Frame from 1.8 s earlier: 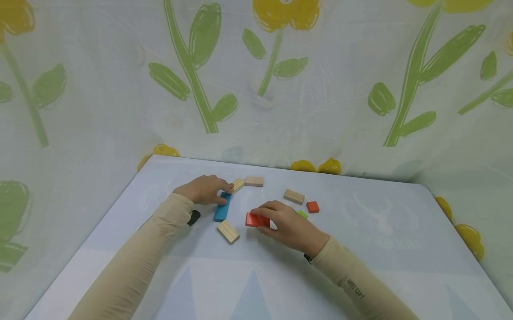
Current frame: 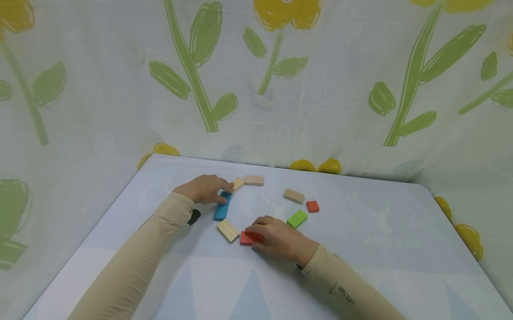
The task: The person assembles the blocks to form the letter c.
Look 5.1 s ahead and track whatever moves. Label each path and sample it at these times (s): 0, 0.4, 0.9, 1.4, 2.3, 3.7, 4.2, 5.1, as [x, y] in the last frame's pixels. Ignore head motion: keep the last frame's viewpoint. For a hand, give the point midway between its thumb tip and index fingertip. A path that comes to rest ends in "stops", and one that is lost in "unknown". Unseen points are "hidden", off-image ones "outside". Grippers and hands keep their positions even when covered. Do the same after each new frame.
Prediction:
right hand: [246, 242] [245, 242] [245, 243] [253, 230] [291, 213] [293, 225] stops

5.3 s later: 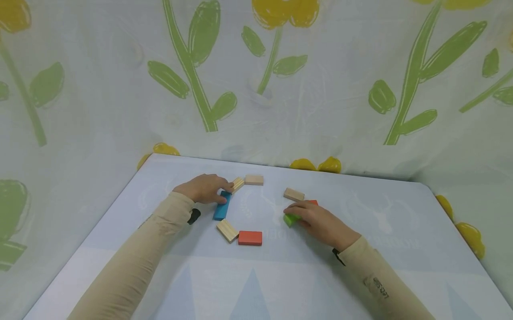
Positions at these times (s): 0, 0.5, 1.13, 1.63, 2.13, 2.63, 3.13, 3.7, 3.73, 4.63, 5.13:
green block: [291, 219] [282, 211] [272, 223] [271, 234] stops
right hand: [290, 221] [283, 213] [272, 227] [270, 234] [270, 235] [269, 236] [269, 236] [269, 236] [270, 235] [284, 207] [287, 189]

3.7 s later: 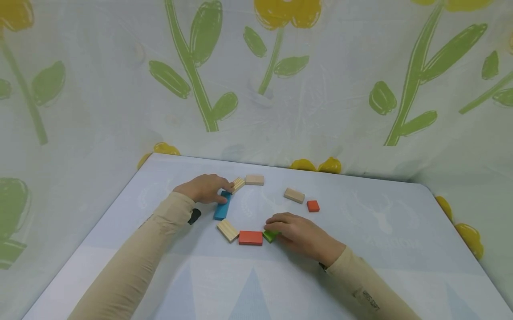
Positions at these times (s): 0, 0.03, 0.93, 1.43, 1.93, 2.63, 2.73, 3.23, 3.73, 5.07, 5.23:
plain wooden block: [294, 196] [294, 196] [294, 196] [294, 196] [294, 196] [291, 195] [290, 195] [291, 183] [282, 176] [271, 184] [271, 184]
right hand: [270, 236] [270, 235] [285, 207] [288, 189] [288, 191] [289, 195] [289, 195] [289, 184] [280, 177] [268, 186] [269, 186]

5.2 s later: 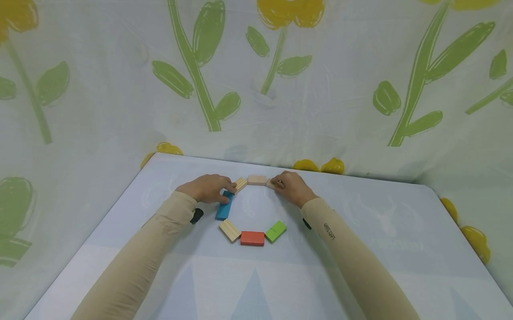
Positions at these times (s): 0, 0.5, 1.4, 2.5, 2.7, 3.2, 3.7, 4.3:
small red square block: hidden hidden [315, 207] [315, 207] [315, 207] [315, 207] [308, 205] [289, 211]
right hand: [271, 186] [271, 186] [283, 178] [308, 199] [312, 205] [314, 210] [307, 209] [288, 215]

